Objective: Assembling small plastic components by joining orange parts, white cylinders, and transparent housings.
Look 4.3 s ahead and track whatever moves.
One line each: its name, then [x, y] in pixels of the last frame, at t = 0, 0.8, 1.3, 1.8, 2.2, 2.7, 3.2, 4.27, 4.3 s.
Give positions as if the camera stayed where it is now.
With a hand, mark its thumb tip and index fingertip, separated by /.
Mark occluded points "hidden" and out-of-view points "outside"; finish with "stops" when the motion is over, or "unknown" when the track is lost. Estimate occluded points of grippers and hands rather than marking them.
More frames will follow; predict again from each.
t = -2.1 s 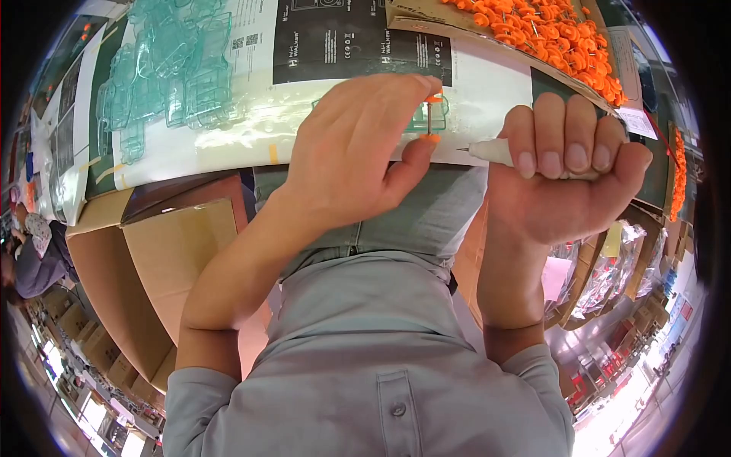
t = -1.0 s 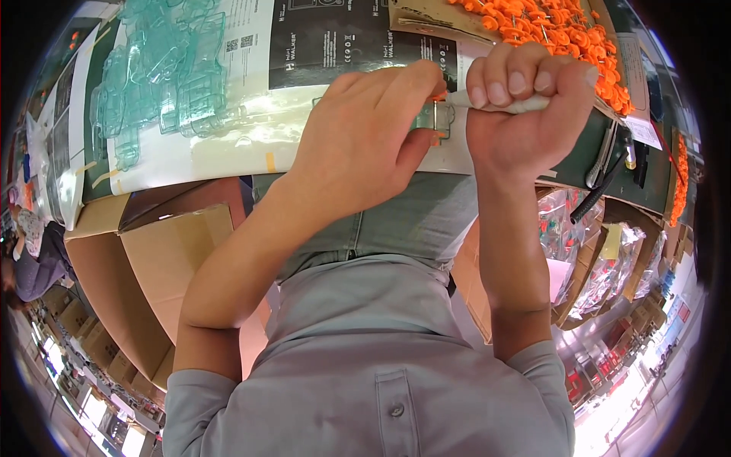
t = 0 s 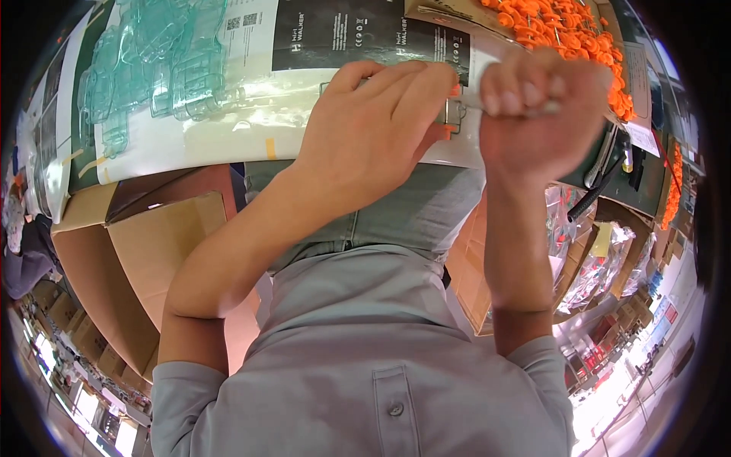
white needle-tip squeeze bottle: [508, 104] [513, 137] [539, 108] [477, 121] [488, 128] [506, 139] [512, 138] stops
left hand: [432, 125]/[455, 79] [437, 131]/[450, 87] [431, 130]/[442, 88] [413, 129]/[422, 61] [410, 129]/[421, 70] unknown
right hand: [586, 56]/[556, 95] [622, 130]/[557, 123] [548, 46]/[515, 97] [447, 115]/[454, 79] [453, 122]/[458, 87] [486, 121]/[488, 107] [490, 122]/[491, 110] [495, 119]/[496, 114] [496, 119]/[496, 115]

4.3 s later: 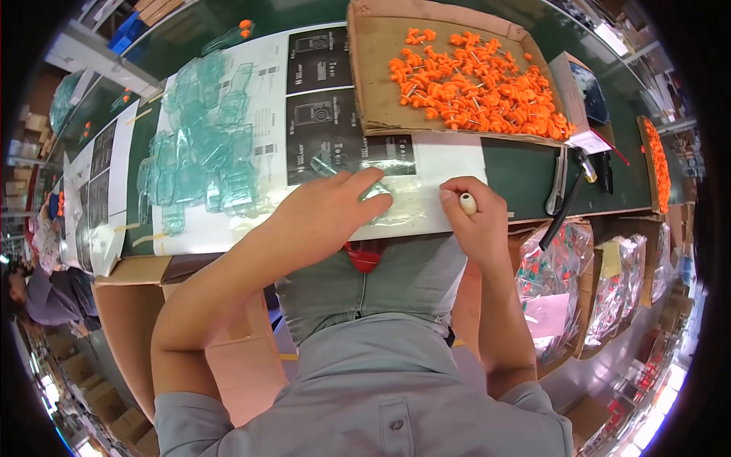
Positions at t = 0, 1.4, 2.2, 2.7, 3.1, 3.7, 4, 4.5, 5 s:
white needle-tip squeeze bottle: [467, 203] [454, 100] [445, 133] [449, 189] [477, 210] [466, 202] [459, 216] [473, 214] [463, 195]
transparent teal plastic housing: [352, 183] [370, 204] stops
metal axle with orange gears: hidden hidden [410, 140] [402, 195] [411, 214] [413, 217] [408, 214] [407, 205] [406, 207]
left hand: [354, 218]/[382, 201] [372, 193]/[373, 178] [374, 179]/[364, 136] [389, 220]/[386, 164] [404, 239]/[395, 186] [403, 244]/[398, 193] [398, 237]/[393, 194] [399, 220]/[406, 185] [398, 219]/[402, 184]
right hand: [447, 190]/[449, 187] [437, 97]/[446, 92] [420, 128]/[424, 118] [417, 179]/[420, 169] [558, 162]/[529, 209] [545, 151]/[523, 197] [551, 164]/[519, 206] [538, 158]/[512, 189] [519, 150]/[487, 172]

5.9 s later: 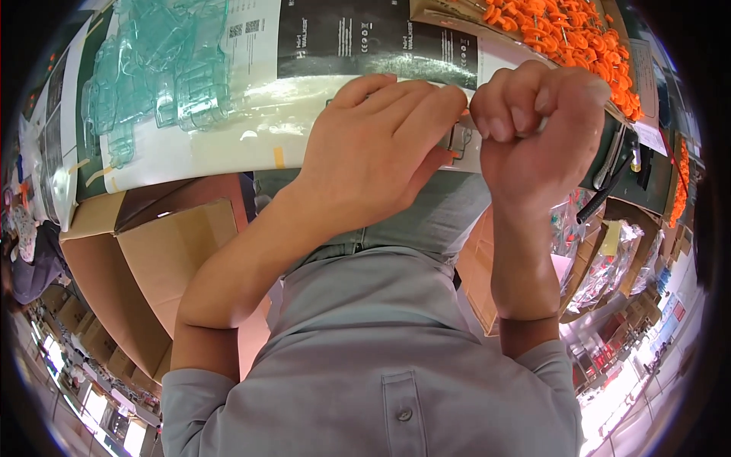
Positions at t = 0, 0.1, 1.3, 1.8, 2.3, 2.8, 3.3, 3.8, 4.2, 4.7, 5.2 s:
white needle-tip squeeze bottle: [528, 126] [515, 122] [510, 153] [490, 156] [510, 170] [527, 191] [533, 188] [566, 183] [555, 29] [499, 6] outside
metal axle with orange gears: [456, 135] [451, 133] [447, 132] [443, 123] hidden hidden hidden hidden hidden hidden hidden
transparent teal plastic housing: hidden hidden hidden hidden hidden outside [340, 48] [432, 140] [417, 149] [416, 128] [414, 125]
left hand: [431, 153]/[454, 105] [432, 151]/[454, 100] [434, 151]/[448, 107] [409, 150]/[425, 83] unknown
right hand: [581, 74]/[542, 107] [569, 76]/[533, 111] [588, 127]/[530, 138] [461, 136]/[469, 99] [490, 150]/[491, 138] [502, 166]/[504, 160] [515, 163]/[512, 156] [546, 151]/[539, 140] [532, 15]/[529, 12] [487, 22]/[511, 19] [483, 17]/[492, 19]

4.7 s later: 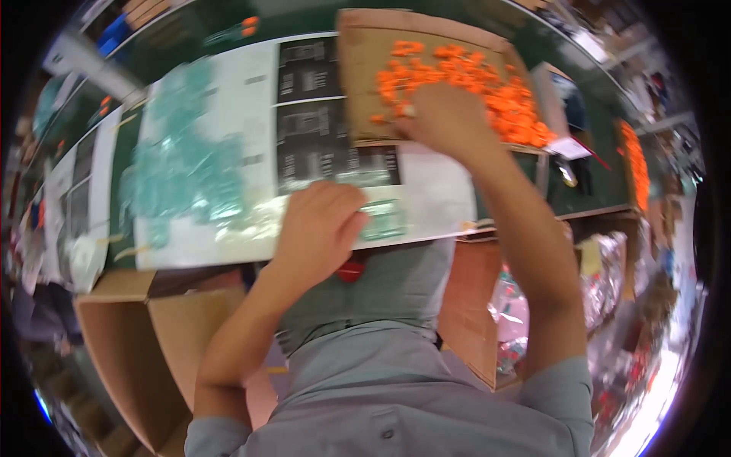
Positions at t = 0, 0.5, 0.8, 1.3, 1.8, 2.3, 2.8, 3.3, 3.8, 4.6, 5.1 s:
white needle-tip squeeze bottle: [409, 111] [388, 106] [399, 142] [427, 204] [455, 222] [439, 230] [443, 219] [458, 218] [441, 206] [433, 203] [423, 196]
metal axle with orange gears: hidden hidden [356, 168] [373, 221] [387, 229] [387, 230] [392, 236] [390, 216] stops
left hand: [362, 221]/[362, 203] [335, 214]/[345, 200] [338, 207]/[325, 156] [366, 246]/[349, 185] [379, 256]/[362, 195] [382, 257]/[359, 190] [384, 262]/[365, 197] [380, 228]/[385, 193] [381, 231]/[383, 196] stops
right hand: [402, 127]/[420, 116] [397, 126]/[406, 124] [372, 154]/[379, 146] [383, 206]/[386, 190] [548, 183]/[513, 222] [537, 174]/[504, 225] [545, 183]/[507, 224] [531, 170]/[508, 211] [493, 159]/[473, 195] [485, 156]/[465, 194] [471, 141]/[452, 181]

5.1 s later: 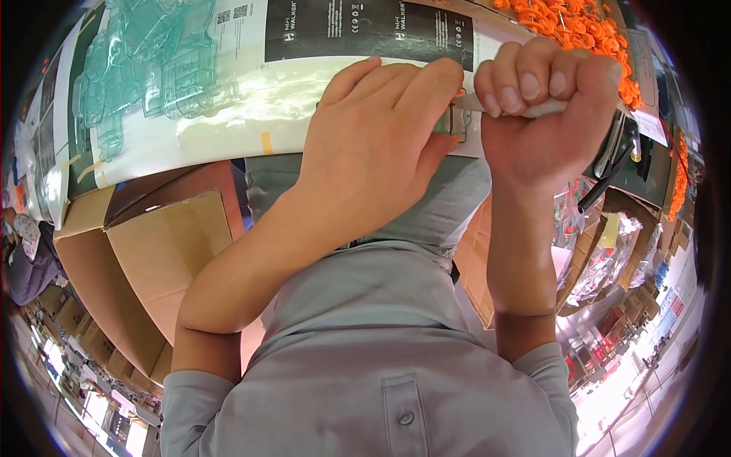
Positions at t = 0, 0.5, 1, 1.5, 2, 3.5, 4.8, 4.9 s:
white needle-tip squeeze bottle: [520, 106] [510, 111] [546, 120] [539, 157] [516, 152] [506, 143] [506, 162] [508, 161]
left hand: [436, 136]/[452, 87] [437, 137]/[456, 83] [431, 135]/[449, 87] [438, 141]/[451, 92] [436, 142]/[448, 99] [418, 147]/[431, 87] unknown
right hand: [615, 69]/[573, 105] [611, 63]/[558, 101] [612, 77]/[571, 105] [629, 154]/[559, 150] [572, 131]/[518, 144] [472, 138]/[476, 101] [491, 135]/[493, 127] [495, 134]/[497, 126]

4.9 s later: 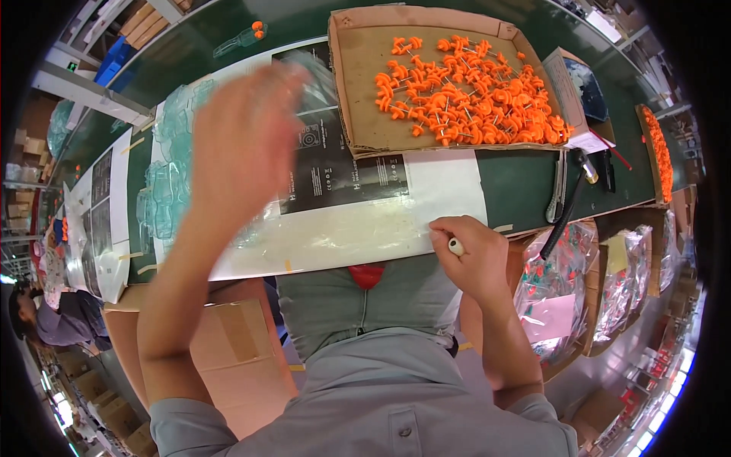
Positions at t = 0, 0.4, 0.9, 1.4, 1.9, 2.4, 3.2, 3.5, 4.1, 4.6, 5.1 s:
white needle-tip squeeze bottle: [456, 246] [431, 108] [418, 72] [451, 187] [465, 225] [462, 227] [472, 232] [454, 226] [430, 214] [461, 235] [454, 243]
transparent teal plastic housing: [299, 82] [366, 230] [375, 229] [364, 246] [364, 246] [364, 246] [364, 246] [366, 241] [360, 243] stops
metal axle with orange gears: hidden hidden [392, 97] [393, 203] [393, 241] [402, 245] [401, 233] stops
left hand: [284, 124]/[292, 78] [376, 259]/[390, 232] [379, 242]/[380, 219] [385, 230]/[375, 173] [384, 257]/[370, 199] [393, 263]/[382, 209] [395, 245]/[400, 213] stops
right hand: [441, 229]/[442, 223] [415, 113]/[415, 102] [398, 88]/[397, 78] [402, 188]/[403, 170] [553, 152]/[523, 214] [553, 162]/[518, 225] [537, 179]/[516, 220] [508, 177]/[490, 209] [466, 150]/[446, 186] [523, 194]/[478, 213] [526, 212]/[472, 222]

